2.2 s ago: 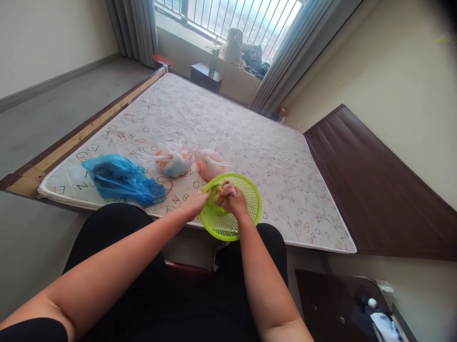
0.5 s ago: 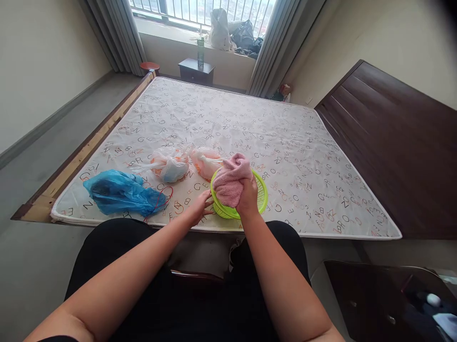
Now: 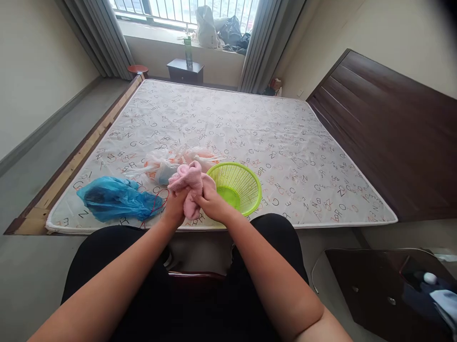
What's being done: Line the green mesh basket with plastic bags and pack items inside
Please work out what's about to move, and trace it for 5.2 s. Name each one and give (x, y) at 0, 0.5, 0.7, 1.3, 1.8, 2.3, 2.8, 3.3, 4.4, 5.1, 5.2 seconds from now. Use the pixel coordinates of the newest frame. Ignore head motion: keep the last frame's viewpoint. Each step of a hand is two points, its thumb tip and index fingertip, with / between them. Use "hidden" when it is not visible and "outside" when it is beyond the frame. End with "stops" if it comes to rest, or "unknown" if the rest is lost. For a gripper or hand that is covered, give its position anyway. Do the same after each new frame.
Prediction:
green mesh basket: (233, 190) (229, 189) (234, 184) (242, 177) (243, 178) (244, 177) stops
pink cloth: (190, 185) (181, 188) (188, 190) (190, 191) (182, 188) (155, 205) stops
white bag with orange lettering: (201, 160) (201, 160) (201, 160) (201, 160) (201, 160) (202, 163) (199, 165) (187, 195) (195, 210) (197, 193) (199, 194)
left hand: (190, 185)/(186, 179) (184, 188)/(181, 179) (187, 196)/(190, 185) (187, 201)/(192, 189) (179, 196)/(179, 190) (200, 178)/(201, 164) (194, 171)/(195, 171) (167, 180)/(170, 179) (189, 189)/(188, 188) (178, 175)/(180, 181) (177, 175)/(179, 181)
right hand: (193, 191)/(189, 179) (250, 185)/(252, 175) (259, 185)/(255, 175) (266, 182)/(265, 174) (263, 178)/(268, 171) (257, 172)/(257, 169) (262, 173)/(259, 169) (240, 159)/(234, 159) (206, 187)/(201, 186) (215, 179)/(214, 165) (216, 176)/(215, 171)

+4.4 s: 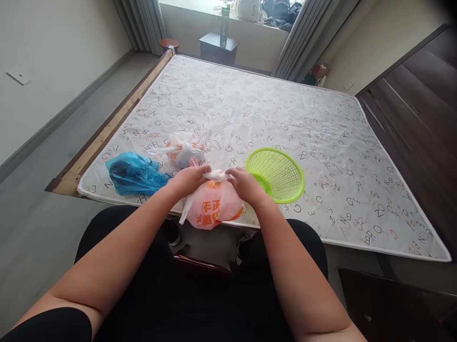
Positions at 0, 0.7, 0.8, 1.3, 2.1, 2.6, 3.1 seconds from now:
white bag with orange lettering: (213, 201) (219, 185) (220, 186) (218, 177) (212, 194) (204, 194) (197, 182)
left hand: (211, 179)/(210, 178) (203, 163)/(203, 169) (201, 162)/(201, 168) (180, 153)/(181, 149) (213, 171)/(209, 175) (212, 167)/(208, 169) (177, 142)/(176, 149)
right hand: (229, 180)/(224, 178) (241, 173)/(242, 157) (242, 170)/(242, 164) (252, 164)/(250, 167) (233, 176)/(221, 171) (217, 187)/(211, 175) (221, 194)/(222, 200)

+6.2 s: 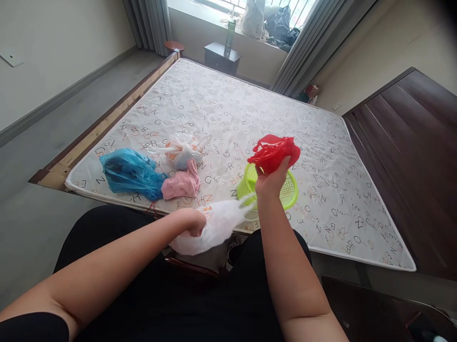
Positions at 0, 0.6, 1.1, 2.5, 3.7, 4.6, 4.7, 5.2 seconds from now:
white bag with orange lettering: (210, 226) (214, 228) (206, 213) (224, 177) (271, 186) stops
white bag with orange round logo: (183, 153) (183, 153) (183, 153) (183, 153) (219, 152) (238, 204) (234, 203) (241, 186)
crumpled red item: (274, 153) (224, 173) (241, 172) (241, 172) hidden hidden hidden hidden
left hand: (196, 235)/(198, 234) (195, 237)/(199, 236) (196, 189)/(199, 189) (219, 194)/(216, 183) (176, 150)/(176, 146) (211, 191)/(210, 183) (212, 191)/(210, 182) (167, 142)/(162, 148)
right hand: (288, 157)/(282, 150) (232, 164)/(228, 170) (213, 200)/(214, 186) unknown

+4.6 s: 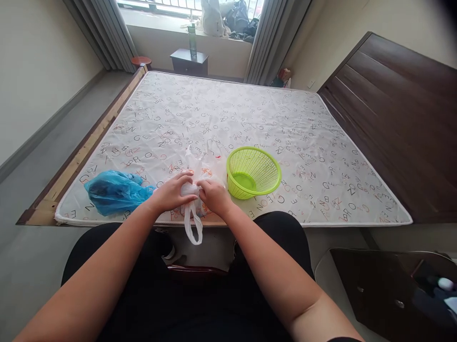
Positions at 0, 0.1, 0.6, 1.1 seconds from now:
white bag with orange round logo: (191, 199) (190, 199) (174, 181) (189, 194)
left hand: (193, 193)/(192, 186) (194, 193)/(193, 185) (139, 156)/(137, 163) (171, 170)/(172, 169)
right hand: (201, 190)/(196, 186) (202, 188)/(197, 185) (217, 180)/(213, 179) (206, 178)/(206, 169)

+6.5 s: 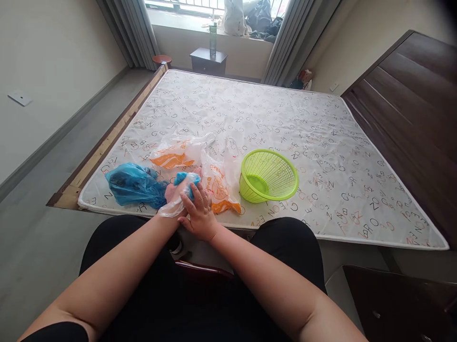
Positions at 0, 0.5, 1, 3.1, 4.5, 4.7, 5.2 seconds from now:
blue drawstring plastic bag: (135, 186) (135, 186) (135, 186) (141, 190) (174, 241) (196, 240) (200, 219)
small crumpled blue item: (186, 181) (211, 186) (204, 195) (179, 164) stops
left hand: (197, 184)/(208, 190) (204, 181)/(216, 179) unknown
right hand: (178, 219)/(181, 193) (215, 186)/(211, 180) (205, 198)/(196, 188) (193, 203)/(191, 204) (182, 217)/(179, 217) (206, 203)/(200, 196) (212, 190)/(208, 189)

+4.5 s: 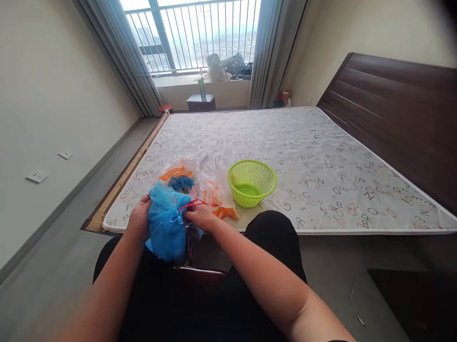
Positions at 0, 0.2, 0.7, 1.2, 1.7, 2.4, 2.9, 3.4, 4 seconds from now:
blue drawstring plastic bag: (169, 222) (181, 221) (187, 211) (181, 207) (185, 211) (186, 217) (187, 213) (186, 209) (181, 209)
left hand: (160, 199)/(156, 195) (166, 196)/(164, 193) (189, 199)/(189, 196) (189, 194)/(189, 195) (185, 194)/(186, 192) (197, 199)/(198, 200) (186, 193)/(186, 194) (163, 188)/(163, 194) (160, 185)/(161, 187)
right hand: (178, 215)/(176, 215) (192, 200)/(189, 197) (200, 194)/(199, 195) (195, 200)/(192, 198) (204, 193)/(202, 196) (199, 198)/(199, 197) (208, 192)/(207, 195) (219, 182)/(220, 183) (218, 182)/(219, 178)

